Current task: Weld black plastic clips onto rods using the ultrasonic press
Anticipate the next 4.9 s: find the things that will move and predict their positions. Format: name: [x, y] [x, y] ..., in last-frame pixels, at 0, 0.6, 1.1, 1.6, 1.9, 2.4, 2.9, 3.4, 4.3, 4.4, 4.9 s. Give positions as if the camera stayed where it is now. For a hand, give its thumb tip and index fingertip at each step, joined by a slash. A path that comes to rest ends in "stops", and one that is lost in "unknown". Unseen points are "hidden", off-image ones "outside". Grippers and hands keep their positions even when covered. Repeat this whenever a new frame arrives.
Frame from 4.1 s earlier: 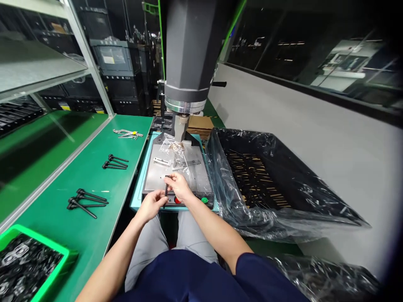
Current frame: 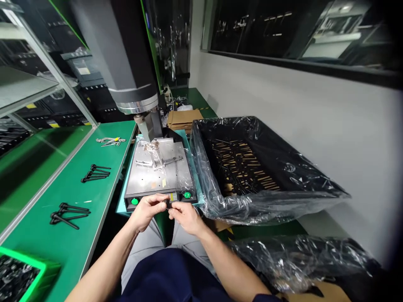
black plastic rod with round head: [170, 205] [153, 193] [157, 172] [150, 153] stops
small black plastic clip: [167, 201] [153, 187] [158, 156] [149, 145] stops
left hand: [166, 205]/[167, 199] [138, 169]/[136, 167] [140, 149]/[139, 149] [139, 145]/[137, 138] [139, 146]/[137, 141] [140, 149]/[138, 143] [141, 148]/[139, 143] [141, 150]/[138, 145] [142, 151]/[139, 144] [141, 150]/[138, 144] [141, 150]/[139, 149]
right hand: [168, 211]/[172, 218] [151, 187]/[154, 191] [156, 156]/[156, 153] [150, 148]/[151, 144] [150, 146]/[152, 143] [154, 147]/[156, 143] [153, 146]/[153, 144] [156, 168]/[162, 159] [183, 155]/[177, 154] [183, 153]/[176, 153] [179, 157]/[173, 157]

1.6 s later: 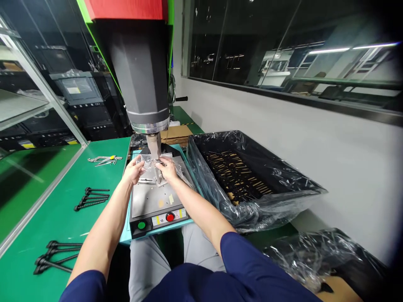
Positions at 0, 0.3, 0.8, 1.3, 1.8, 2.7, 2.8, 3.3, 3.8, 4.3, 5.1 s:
clear plastic film: [153, 168] [152, 166] [152, 168] [156, 167] [158, 169] [163, 166] [163, 167] [163, 168] [161, 168] [165, 168] [166, 168]
left hand: [145, 162]/[141, 155] [145, 164]/[141, 158] [146, 166]/[141, 161] [146, 165]/[142, 160] [146, 167]/[141, 162] [148, 168]/[142, 161] [147, 168]/[141, 162] [146, 168]/[142, 167] [140, 177]/[129, 168] [152, 176]/[156, 166] [158, 180]/[159, 169]
right hand: [156, 164]/[157, 160] [156, 163]/[156, 159] [160, 163]/[160, 159] [159, 163]/[157, 161] [163, 185]/[167, 175] [187, 169]/[182, 169] [187, 167]/[181, 167] [184, 171]/[178, 172] [181, 188]/[178, 189] [190, 176]/[186, 176] [185, 177]/[184, 177]

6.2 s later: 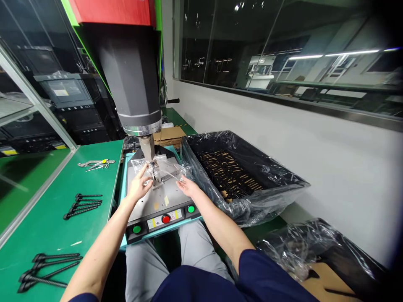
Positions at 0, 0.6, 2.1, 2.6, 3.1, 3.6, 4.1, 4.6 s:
black plastic rod with round head: [154, 173] [154, 173] [154, 173] [154, 173] [154, 173] [153, 175] [153, 197] [145, 211]
small black plastic clip: [153, 164] [153, 164] [153, 164] [153, 164] [153, 164] [152, 166] [156, 181] [146, 197]
clear plastic film: [159, 169] [154, 169] [154, 169] [154, 169] [154, 169] [151, 170] [148, 175] [149, 180]
left hand: [153, 182]/[154, 180] [134, 201]/[132, 204] [135, 233]/[128, 226] [127, 227]/[122, 225] [136, 182]/[132, 177] [140, 166]/[136, 162] [138, 177]/[137, 172] [149, 219]/[150, 213]
right hand: [181, 175]/[181, 177] [196, 206]/[200, 203] [194, 213]/[197, 202] [195, 211]/[196, 203] [162, 200]/[159, 196] [150, 166]/[151, 163] [154, 178]/[156, 180] [142, 198]/[145, 197]

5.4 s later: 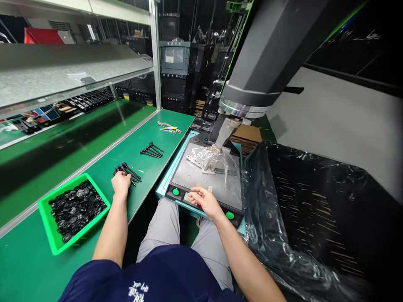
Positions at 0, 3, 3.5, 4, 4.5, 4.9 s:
black plastic rod with round head: hidden [310, 194] [202, 197] [201, 196] [202, 195] [203, 199]
small black plastic clip: hidden [115, 185] [194, 191] [200, 195] [201, 194] [203, 197]
left hand: [130, 174]/[127, 174] [119, 188]/[111, 190] [194, 197]/[194, 187] [200, 201]/[199, 196] [200, 200]/[200, 194] [202, 202]/[204, 196]
right hand: [191, 193]/[190, 191] [296, 194]/[297, 192] [203, 201]/[203, 207] [202, 200]/[200, 203] [203, 201]/[203, 209] [204, 203]/[204, 212]

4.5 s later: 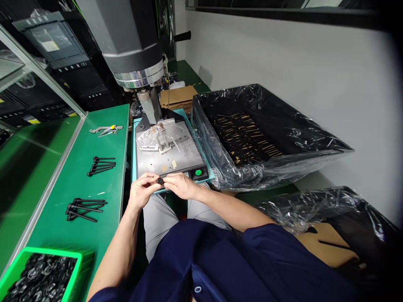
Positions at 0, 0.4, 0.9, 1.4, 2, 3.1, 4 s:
black plastic rod with round head: [162, 180] [165, 182] [167, 166] [161, 150] [158, 138] stops
small black plastic clip: [160, 180] [163, 181] [166, 162] [161, 141] [158, 128] stops
clear plastic film: [161, 136] [161, 136] [161, 136] [155, 136] stops
left hand: [161, 187]/[159, 181] [164, 186]/[163, 180] [154, 161]/[157, 160] [151, 137]/[149, 140] [150, 132]/[148, 135] [149, 136]/[146, 138] [143, 154]/[143, 155]
right hand: [164, 185]/[168, 191] [167, 186]/[171, 192] [165, 163]/[162, 163] [159, 142]/[160, 138] [156, 131]/[157, 126] [174, 124]/[169, 126] [178, 160]/[177, 158]

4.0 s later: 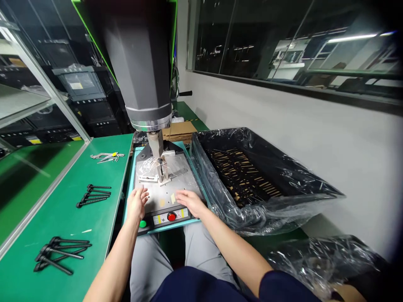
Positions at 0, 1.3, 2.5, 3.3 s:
black plastic rod with round head: [162, 169] [162, 169] [161, 171] [165, 181]
small black plastic clip: [161, 160] hidden [161, 164] [164, 173]
left hand: [142, 186]/[142, 186] [143, 224]/[136, 215] [149, 168]/[146, 168] [150, 170]/[147, 170]
right hand: [178, 194]/[177, 192] [200, 210]/[204, 197] [164, 171]/[162, 165] [160, 177]/[162, 173]

